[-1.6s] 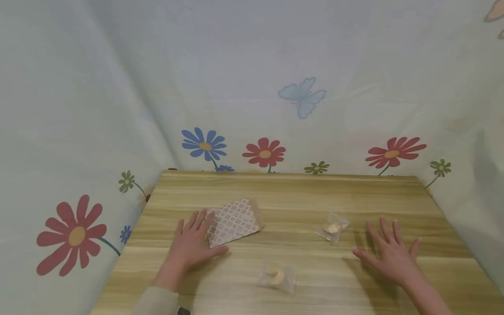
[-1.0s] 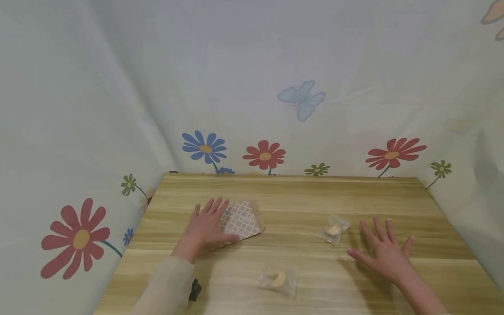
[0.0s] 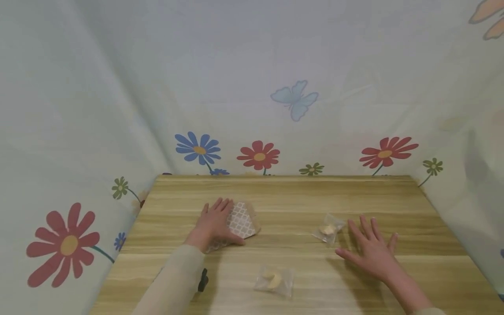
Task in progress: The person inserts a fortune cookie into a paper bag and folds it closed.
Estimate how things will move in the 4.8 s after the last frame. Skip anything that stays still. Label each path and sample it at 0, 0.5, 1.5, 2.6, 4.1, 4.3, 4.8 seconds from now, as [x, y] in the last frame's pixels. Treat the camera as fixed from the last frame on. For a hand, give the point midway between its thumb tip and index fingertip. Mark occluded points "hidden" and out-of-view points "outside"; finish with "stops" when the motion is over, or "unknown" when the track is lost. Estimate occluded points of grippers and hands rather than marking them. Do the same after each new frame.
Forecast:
patterned paper bag: [235, 223] [236, 222] [239, 221] [246, 221] [248, 222] [247, 222] [253, 224]
wrapped fortune cookie: [274, 281] [274, 281] [274, 281] [274, 281] [272, 270] [276, 250] [279, 218]
left hand: [234, 218] [232, 219] [239, 217] [243, 219] [245, 219] [245, 220] [250, 220]

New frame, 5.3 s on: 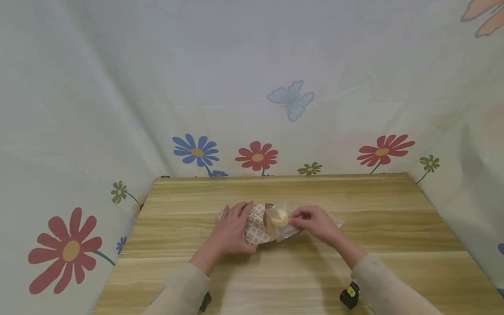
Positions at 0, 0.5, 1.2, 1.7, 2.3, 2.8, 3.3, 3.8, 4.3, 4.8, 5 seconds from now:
patterned paper bag: [253, 225] [256, 228] [260, 228] [261, 228] [266, 226] [265, 223] [266, 223] [265, 221] [268, 222] stops
wrapped fortune cookie: [280, 219] [278, 216] [270, 216] [269, 219] [271, 215] hidden hidden hidden hidden hidden hidden
left hand: [250, 222] [253, 223] [257, 223] [258, 223] [263, 219] [263, 218] [265, 215] [264, 213] [267, 215] stops
right hand: [283, 219] [282, 216] [271, 218] [279, 212] [277, 212] [279, 209] [278, 210] [277, 211] [282, 213] [287, 216] [288, 216]

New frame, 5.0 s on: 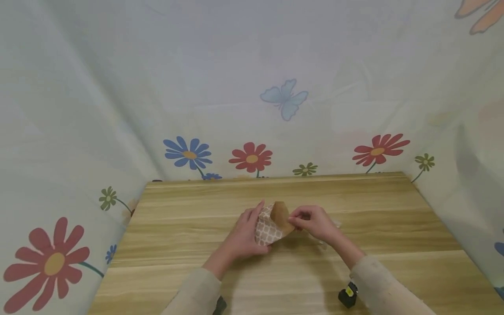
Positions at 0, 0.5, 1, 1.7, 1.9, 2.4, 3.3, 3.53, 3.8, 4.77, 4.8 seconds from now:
wrapped fortune cookie: [322, 235] [322, 235] [322, 235] [320, 230] [313, 227] [307, 211] [281, 221] [278, 224] [274, 223] hidden hidden
right hand: [284, 219] [311, 212] [331, 222] [323, 219] [320, 217] [312, 199] [286, 208] [283, 210] [278, 208] [281, 212] [282, 212]

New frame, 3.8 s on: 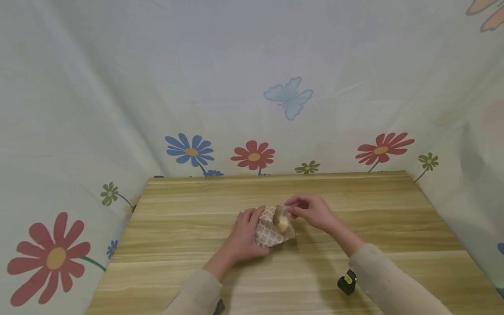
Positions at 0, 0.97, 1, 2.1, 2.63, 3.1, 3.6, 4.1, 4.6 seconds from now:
patterned paper bag: [266, 230] [268, 229] [268, 229] [272, 229] [275, 236] [275, 238] [272, 231] [276, 233] [279, 231]
left hand: [263, 225] [263, 224] [263, 224] [265, 211] [266, 215] [262, 214] [258, 208] stops
right hand: [281, 207] [284, 210] [285, 210] [287, 213] [289, 212] [288, 212] [291, 216] [289, 214] [293, 212]

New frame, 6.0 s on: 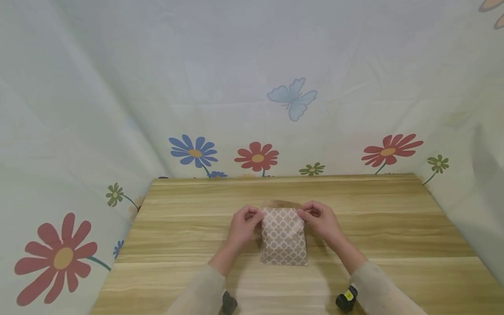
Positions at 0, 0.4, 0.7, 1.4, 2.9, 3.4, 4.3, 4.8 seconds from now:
patterned paper bag: [283, 234] [283, 235] [283, 237] [284, 238] [289, 243] [288, 242] [288, 244] [286, 246]
left hand: [258, 211] [261, 210] [261, 210] [261, 210] [264, 212] [265, 213] stops
right hand: [293, 210] [294, 211] [296, 213] [297, 213] [296, 212] [297, 214] [285, 214] [282, 218]

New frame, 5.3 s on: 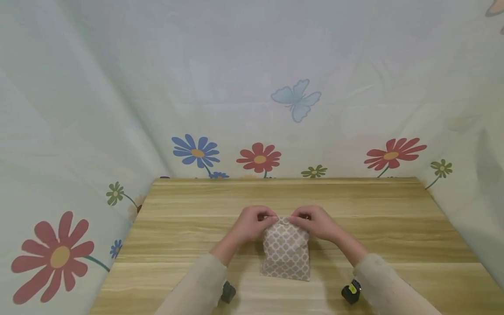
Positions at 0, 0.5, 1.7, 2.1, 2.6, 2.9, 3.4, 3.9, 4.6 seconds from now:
left hand: [272, 217] [272, 218] [273, 219] [273, 221] [270, 221] [266, 220] [264, 219] stops
right hand: [284, 220] [284, 224] [292, 223] [293, 223] [287, 223] [288, 224] [295, 226] stops

